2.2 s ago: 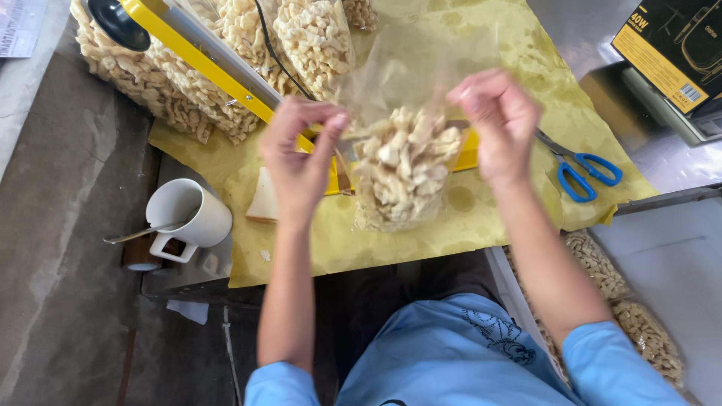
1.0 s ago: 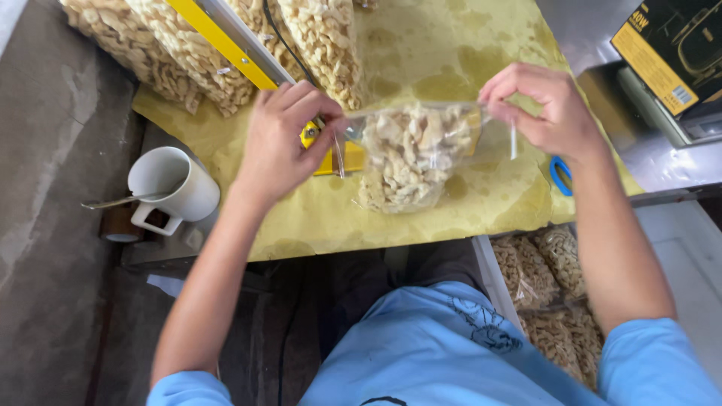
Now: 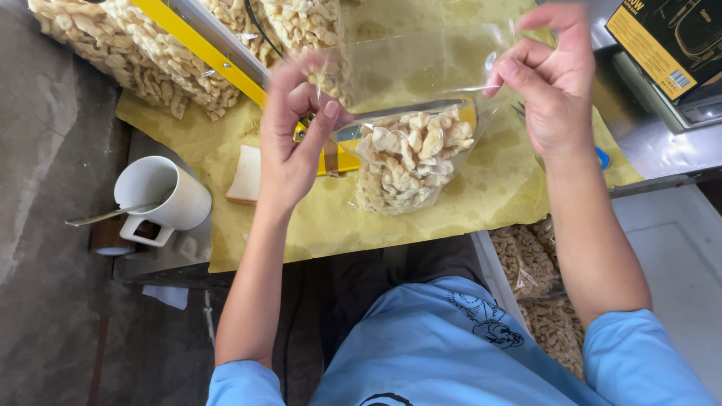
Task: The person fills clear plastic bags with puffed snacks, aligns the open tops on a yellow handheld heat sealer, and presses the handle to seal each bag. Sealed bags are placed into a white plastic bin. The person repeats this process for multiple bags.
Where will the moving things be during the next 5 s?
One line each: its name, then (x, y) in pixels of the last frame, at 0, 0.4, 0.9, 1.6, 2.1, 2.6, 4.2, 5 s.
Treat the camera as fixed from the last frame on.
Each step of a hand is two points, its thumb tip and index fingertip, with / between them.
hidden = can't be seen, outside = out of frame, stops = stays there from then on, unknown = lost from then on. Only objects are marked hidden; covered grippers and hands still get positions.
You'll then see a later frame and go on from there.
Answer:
clear bag of puffed snacks: (411, 153) (403, 149) (401, 149) (398, 198) (399, 191) (402, 194) (402, 192) (406, 199)
left hand: (335, 110)/(344, 78) (347, 118)/(346, 94) (344, 109)/(342, 106) (346, 218)/(385, 181) (360, 200)/(396, 195) (359, 203)/(397, 198) (368, 195)/(400, 192) (366, 200)/(400, 196)
right hand: (502, 68)/(517, 27) (479, 90)/(480, 75) (430, 104)/(429, 86) (387, 92)/(390, 88) (368, 107)/(371, 99) (359, 103)/(369, 102) (347, 102)/(353, 92) unknown

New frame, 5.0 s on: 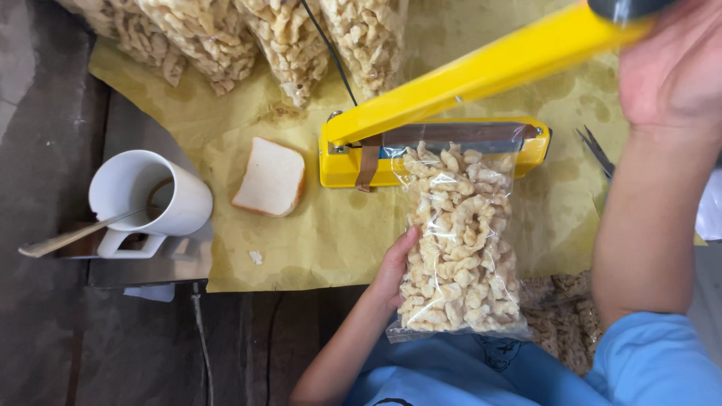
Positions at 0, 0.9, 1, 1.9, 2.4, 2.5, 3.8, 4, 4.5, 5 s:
clear bag of puffed snacks: (458, 233) (460, 245) (457, 247) (463, 249) (464, 249) (464, 248) (461, 251) stops
left hand: (414, 227)/(449, 224) (413, 235)/(446, 233) (412, 235)/(444, 234) (414, 240)/(447, 237) (414, 240)/(445, 234) (415, 239)/(445, 234) (411, 242)/(442, 236) stops

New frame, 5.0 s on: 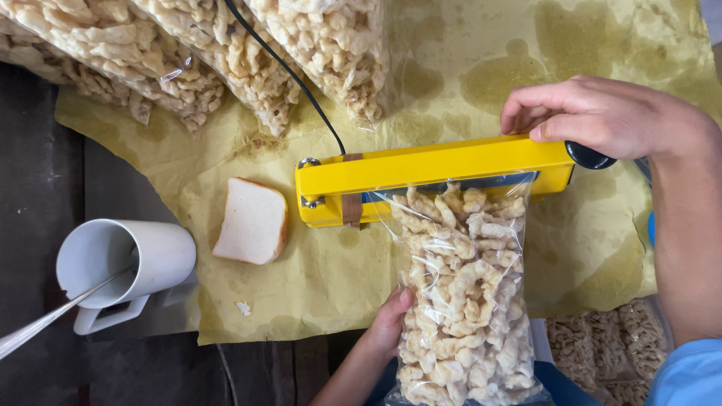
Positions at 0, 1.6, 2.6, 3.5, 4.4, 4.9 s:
clear bag of puffed snacks: (464, 293) (466, 302) (467, 298) (479, 350) (649, 374) outside
yellow heat sealer with lever handle: (433, 177) (389, 241) stops
left hand: (405, 293)/(443, 271) (411, 292)/(454, 281) (412, 289)/(455, 277) (451, 399)/(446, 282) outside/(604, 333) outside

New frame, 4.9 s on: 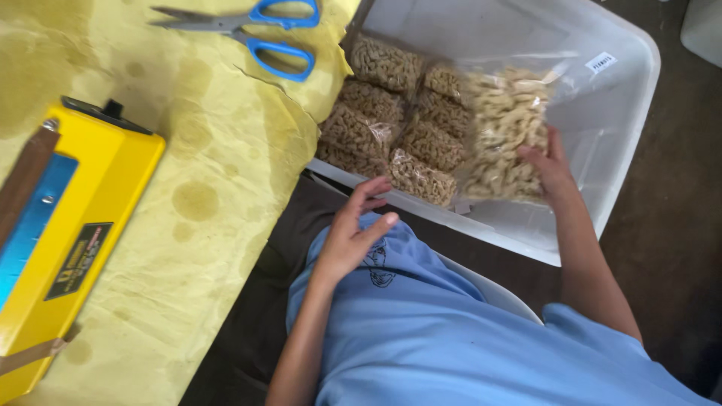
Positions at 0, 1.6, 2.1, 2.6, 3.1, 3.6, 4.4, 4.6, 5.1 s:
left hand: (398, 222)/(380, 176) (216, 295)/(221, 289) (151, 332)/(155, 325) outside outside outside outside outside outside

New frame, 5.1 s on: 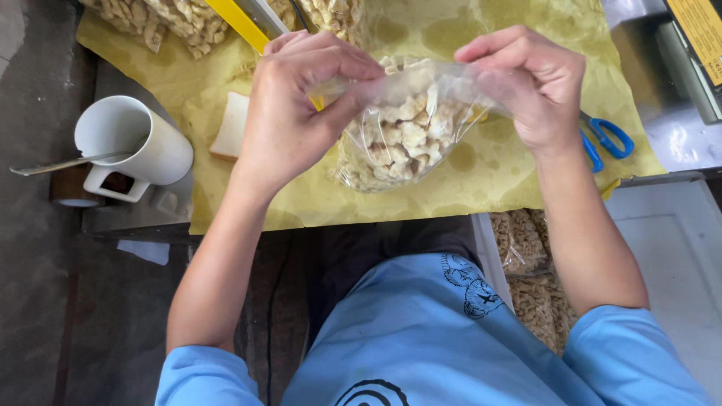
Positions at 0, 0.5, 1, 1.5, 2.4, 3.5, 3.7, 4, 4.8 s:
clear bag of puffed snacks: (404, 126) (425, 130) (420, 125) (423, 131) (418, 149) (424, 195) stops
left hand: (375, 93)/(370, 87) (351, 57)/(323, 23) (356, 81)/(359, 31) (403, 90)/(394, 47) (308, 153)/(301, 134) (372, 183)/(413, 179) (373, 182)/(413, 179) stops
right hand: (477, 79)/(477, 78) (535, 54)/(522, 54) (540, 56)/(557, 23) (531, 48)/(531, 45) (485, 129)/(486, 111) (401, 90)/(406, 85) (396, 94)/(408, 82) (375, 97)/(381, 86) (380, 92)/(384, 74)

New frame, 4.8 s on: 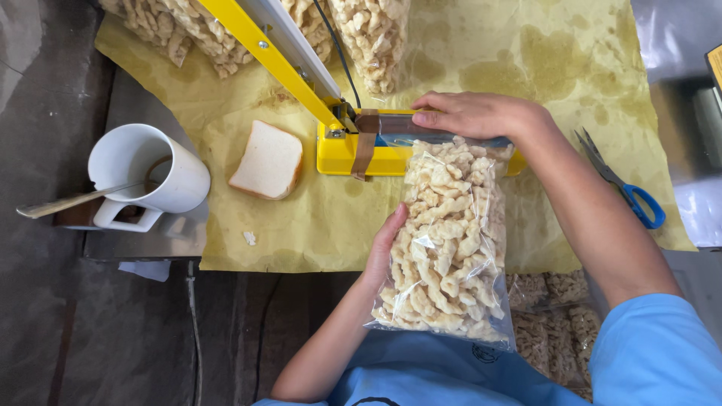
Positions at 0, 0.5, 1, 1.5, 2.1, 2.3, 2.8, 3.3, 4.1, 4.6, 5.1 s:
clear bag of puffed snacks: (447, 235) (444, 237) (440, 239) (446, 242) (449, 254) (450, 258) (452, 256) (454, 253) (458, 248) (460, 252) (453, 269)
yellow heat sealer with lever handle: (367, 141) (367, 141) (404, 119) (435, 132) (436, 139) (434, 142) (438, 141) (446, 144) (447, 148) (452, 150) (443, 157)
left hand: (401, 206)/(441, 210) (402, 205)/(451, 207) (398, 203)/(446, 207) (405, 202)/(451, 211) (396, 234)/(441, 237) (394, 241)/(436, 241) (398, 239)/(435, 233) (404, 238)/(441, 235) (407, 238)/(444, 238) (407, 242)/(447, 244) (410, 243)/(448, 245)
right hand: (418, 120)/(419, 98) outside outside (533, 105)/(501, 100) (542, 101)/(524, 103) (548, 100)/(540, 107) (552, 101)/(552, 107) (551, 107)/(552, 112) (552, 113)/(552, 120) (554, 115)/(555, 122) (571, 84)/(553, 95)

